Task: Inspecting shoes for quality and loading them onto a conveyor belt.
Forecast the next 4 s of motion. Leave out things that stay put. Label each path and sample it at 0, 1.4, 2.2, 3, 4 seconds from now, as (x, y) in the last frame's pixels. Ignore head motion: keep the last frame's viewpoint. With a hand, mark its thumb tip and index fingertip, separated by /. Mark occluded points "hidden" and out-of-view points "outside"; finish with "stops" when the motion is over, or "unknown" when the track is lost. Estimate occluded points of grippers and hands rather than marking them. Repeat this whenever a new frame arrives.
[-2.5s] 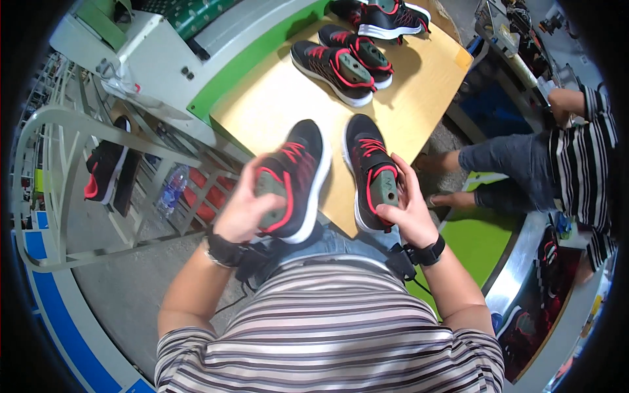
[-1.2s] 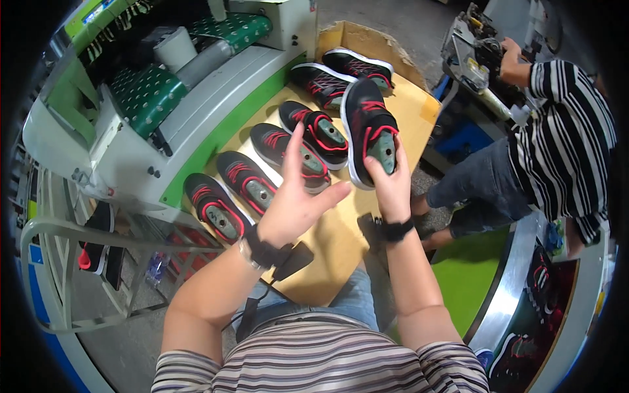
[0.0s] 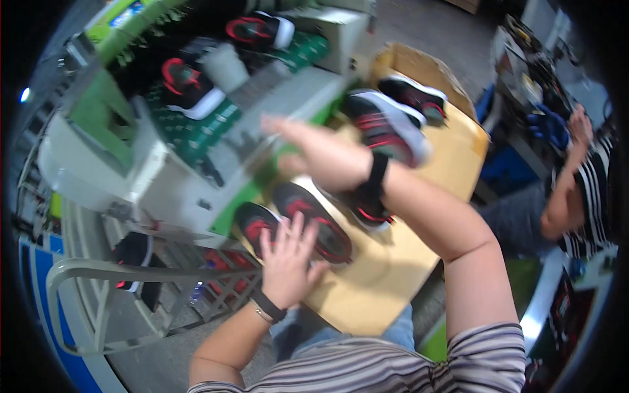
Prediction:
black sneaker with red laces: (378, 106) (378, 106) (378, 106) (441, 227) (421, 275)
black sneaker with red laces: hidden (370, 145) (397, 212) (401, 213) (383, 293)
left hand: (324, 265)/(312, 222) (331, 257)/(321, 223) (328, 255)/(314, 222) (430, 209)/(414, 175) (333, 272)/(336, 254)
right hand: (285, 159)/(268, 127) (376, 158)/(365, 134) (415, 168)/(414, 145) (441, 237)/(462, 212) (409, 165)/(411, 131)

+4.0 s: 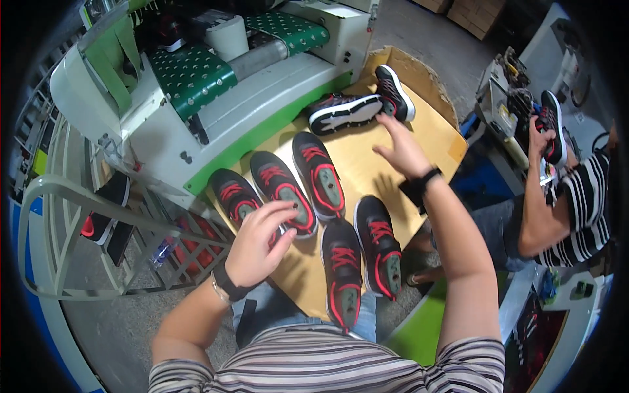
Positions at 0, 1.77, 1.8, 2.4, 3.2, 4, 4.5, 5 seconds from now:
black sneaker with red laces: (378, 246) (281, 20) (276, 22) (269, 16) (260, 8) stops
black sneaker with red laces: (395, 93) (395, 93) (395, 93) (395, 93) (392, 96) (346, 254) (197, 71) (194, 46)
black sneaker with red laces: (342, 273) (342, 273) (342, 273) (342, 273) (342, 273) (342, 273) (383, 268) (315, 14)
black sneaker with red laces: (346, 113) (199, 52) (192, 53) (184, 45) stops
left hand: (291, 234)/(296, 216) (221, 44)/(181, 38) (216, 44)/(174, 40) (287, 234)/(282, 192) (267, 177)/(257, 137) (297, 203)/(358, 213) (185, 81)/(226, 78) (262, 165)/(266, 145)
right hand: (375, 149)/(381, 119) (294, 29)/(288, 9) (288, 31)/(280, 12) (339, 166)/(346, 146) (385, 123)/(399, 93) (391, 294)/(408, 227) (406, 296)/(413, 265) (333, 27)/outside

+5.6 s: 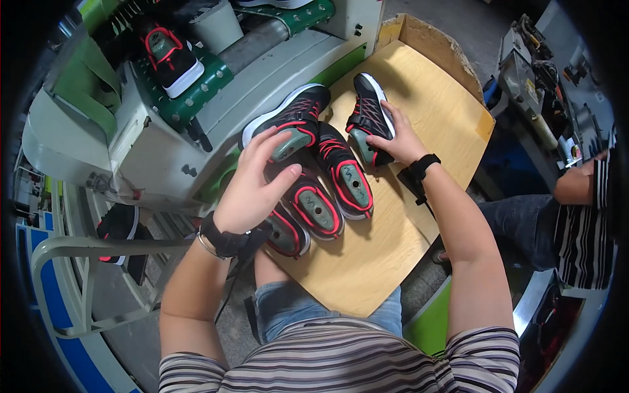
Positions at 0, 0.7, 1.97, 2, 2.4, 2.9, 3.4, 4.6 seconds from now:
black sneaker with red laces: (344, 172) (344, 172) outside outside outside hidden hidden hidden
black sneaker with red laces: (287, 122) (284, 139) (284, 139) (284, 139) (284, 139) (284, 139) (284, 139) (234, 235)
black sneaker with red laces: (371, 119) (241, 276) (201, 80) (200, 80) (189, 78) (177, 65) stops
black sneaker with red laces: hidden hidden hidden hidden (348, 148) (348, 148) (393, 197) (386, 246)
left hand: (293, 170)/(285, 137) (192, 264)/(274, 210) (200, 111)/(239, 96) (201, 112)/(238, 98) (193, 123)/(216, 101) (222, 219)/(232, 188) (282, 250)/(294, 217) (195, 253)/(264, 233)
right hand: (368, 141)/(382, 104) (367, 169)/(383, 134) outside (327, 1)/outside (345, 35)/(357, 9) (405, 197)/(420, 180) (408, 176)/(425, 155) (399, 231)/(413, 199)

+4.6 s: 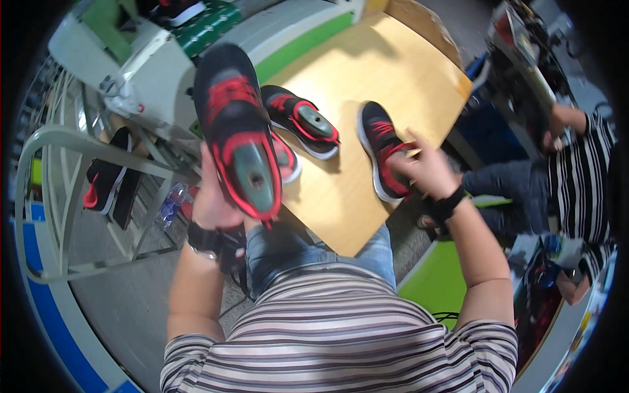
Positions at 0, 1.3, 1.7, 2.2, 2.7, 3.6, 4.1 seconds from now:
black sneaker with red laces: (301, 121) (301, 121) (301, 121) (301, 121) (309, 121) (360, 165) (345, 7)
black sneaker with red laces: (237, 128) (201, 11) outside stops
black sneaker with red laces: (385, 150) outside hidden hidden hidden outside outside
black sneaker with red laces: hidden (323, 50) (339, 51) (409, 76) (256, 202) (234, 27) (219, 26)
left hand: (195, 144)/(266, 131) (190, 39)/(220, 26) (197, 84)/(224, 70) (305, 148)/(364, 173) (229, 193)/(285, 182) (212, 43)/(248, 24) (204, 42)/(234, 32)
right hand: (397, 156)/(408, 131) outside (367, 76)/(373, 47) (405, 130)/(440, 101) (325, 131)/(335, 99) (363, 206)/(387, 178) (356, 18)/(382, 7)

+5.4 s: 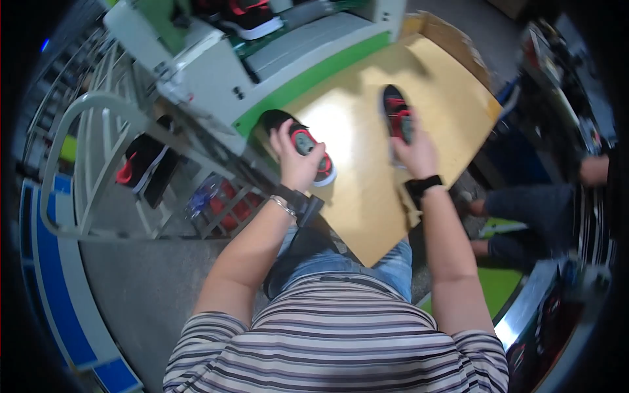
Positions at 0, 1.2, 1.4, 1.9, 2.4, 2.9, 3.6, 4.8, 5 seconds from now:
black sneaker with red laces: (298, 145) (326, 191) (319, 194) (320, 190) (325, 192) (324, 181) (324, 187) stops
black sneaker with red laces: (398, 123) (371, 182) (363, 178) (357, 174) (365, 173) (365, 173) (366, 177) hidden hidden
black sneaker with red laces: hidden hidden (360, 60) (360, 60) (368, 66) (412, 152) (271, 21) (235, 24) hidden
left hand: (322, 145)/(289, 123) (325, 179)/(306, 154) (327, 191)/(308, 163) (319, 185)/(293, 160) (351, 223)/(309, 180) (341, 197)/(310, 157) (237, 25)/(298, 19) (325, 196)/(306, 166) (304, 112)/(278, 103)
right hand: (395, 139)/(414, 107) (351, 192)/(373, 162) (343, 188)/(359, 166) (369, 189)/(378, 175) (350, 97)/(361, 52) (411, 184)/(434, 152) (364, 218)/(386, 183) (336, 146)/(335, 119) (340, 179)/(350, 140)

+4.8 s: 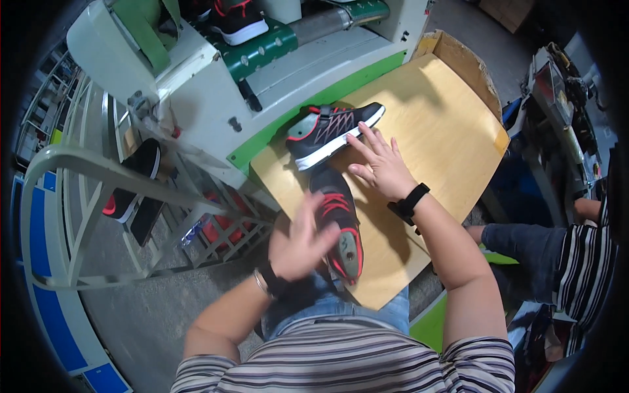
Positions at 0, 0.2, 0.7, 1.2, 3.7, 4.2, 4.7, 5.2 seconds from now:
black sneaker with red laces: (337, 221) (337, 221) (413, 238) (412, 205) outside stops
black sneaker with red laces: (334, 133) (341, 132) (339, 173) (337, 186) (164, 20) stops
black sneaker with red laces: hidden hidden hidden hidden (309, 162) (309, 162) (309, 162) (295, 147)
left hand: (337, 232)/(316, 194) (316, 130)/(284, 114) (328, 211)/(307, 172) (366, 214)/(326, 172) unknown
right hand: (350, 169)/(350, 137) (356, 217)/(368, 168) (435, 256)/(448, 228) (394, 242)/(435, 214) unknown

